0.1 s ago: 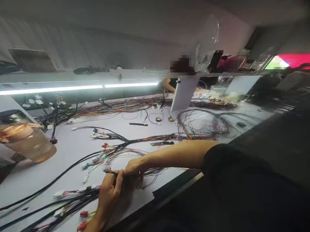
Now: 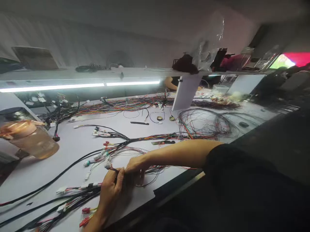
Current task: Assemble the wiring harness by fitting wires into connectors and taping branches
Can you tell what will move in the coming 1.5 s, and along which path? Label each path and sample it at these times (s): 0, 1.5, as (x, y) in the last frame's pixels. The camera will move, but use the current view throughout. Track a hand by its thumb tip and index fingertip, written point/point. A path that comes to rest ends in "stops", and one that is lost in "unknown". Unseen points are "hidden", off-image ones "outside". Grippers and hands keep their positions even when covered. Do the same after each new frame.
wiring harness with yellow wires and red connectors: (117, 181) (123, 178)
right hand: (123, 178)/(126, 179) (134, 137)/(136, 138)

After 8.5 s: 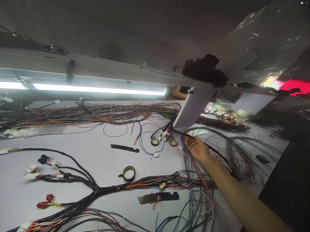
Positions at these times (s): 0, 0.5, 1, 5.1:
black cable branch with white connectors and blue wire loop: (168, 131) (152, 123) (140, 141) (138, 141)
right hand: (195, 138)/(192, 136) (159, 110)/(155, 111) (131, 158)/(139, 160) outside

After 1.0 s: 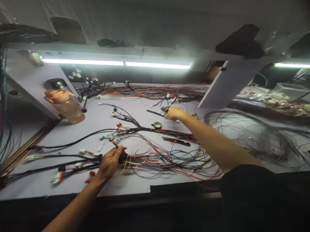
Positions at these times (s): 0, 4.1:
left hand: (124, 146)/(127, 148) (13, 71)/(17, 73)
right hand: (161, 111)/(165, 114) (121, 147)/(127, 150)

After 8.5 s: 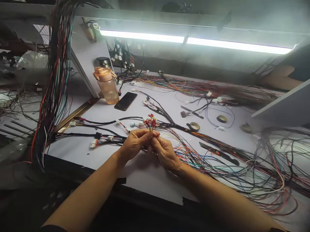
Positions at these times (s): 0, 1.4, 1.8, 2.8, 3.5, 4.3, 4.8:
wiring harness with yellow wires and red connectors: (150, 142) (156, 148) (157, 151) (153, 148) (153, 149) (158, 149) (154, 153)
black tape roll: (194, 126) (194, 126) (194, 126) (190, 121) (183, 133) (165, 142) (165, 142)
left hand: (151, 133)/(157, 135) (156, 132)/(163, 135) (161, 138)/(165, 144) (157, 133)/(159, 139) (157, 133)/(161, 135) (160, 137)/(165, 139) (150, 127)/(152, 126)
right hand: (152, 138)/(148, 152) (161, 121)/(158, 121) (163, 128)/(162, 128) (182, 119)/(180, 119) (186, 131)/(185, 127) (162, 130)/(160, 132) (168, 148)/(167, 150)

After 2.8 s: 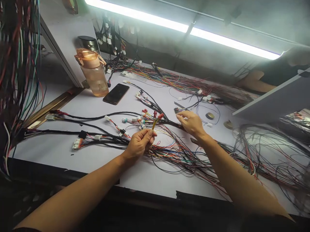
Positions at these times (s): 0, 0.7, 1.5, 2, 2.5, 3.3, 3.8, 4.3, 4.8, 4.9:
black tape roll: (185, 119) (181, 131) (163, 141) (163, 141) (163, 141) (163, 141) (163, 141) (163, 141) (165, 133) (159, 139)
left hand: (154, 131)/(156, 137) (155, 132)/(158, 134) (158, 135)/(162, 137) (147, 125)/(148, 123) (143, 128)/(140, 121) (152, 128)/(150, 138) (154, 129)/(155, 135) (151, 128)/(154, 130) (151, 130)/(154, 132) (151, 132)/(155, 134)
right hand: (176, 117)/(175, 116) (184, 129)/(183, 126) (161, 128)/(157, 130) (167, 147)/(166, 150) (166, 148)/(163, 149) (150, 122)/(147, 124) (154, 121)/(150, 125) (166, 129)/(165, 130) (167, 134)/(164, 132) (163, 138)/(161, 136)

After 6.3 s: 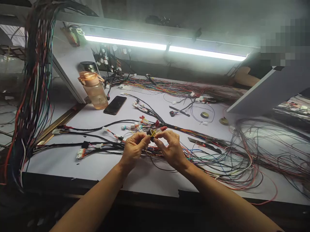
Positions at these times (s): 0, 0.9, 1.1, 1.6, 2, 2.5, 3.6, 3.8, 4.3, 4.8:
black tape roll: (152, 137) (153, 136) (152, 142) (153, 139) (153, 145) (158, 140) (153, 143) (152, 147) (160, 141) hidden
left hand: (150, 137)/(148, 141) (158, 145)/(150, 147) (154, 142)/(146, 142) (155, 145)/(152, 140) (152, 139)/(153, 137) (156, 146)/(158, 143) (152, 141)/(152, 134) (154, 135)/(157, 133) (153, 133)/(154, 136) (151, 136)/(150, 137)
right hand: (154, 140)/(154, 139) (157, 143)/(158, 143) (155, 149)/(157, 152) (150, 149)/(150, 149) (154, 155)/(158, 163) (163, 144)/(164, 144) (150, 153)/(152, 148) (152, 154)/(153, 154) (159, 144)/(164, 150) (145, 137)/(140, 136)

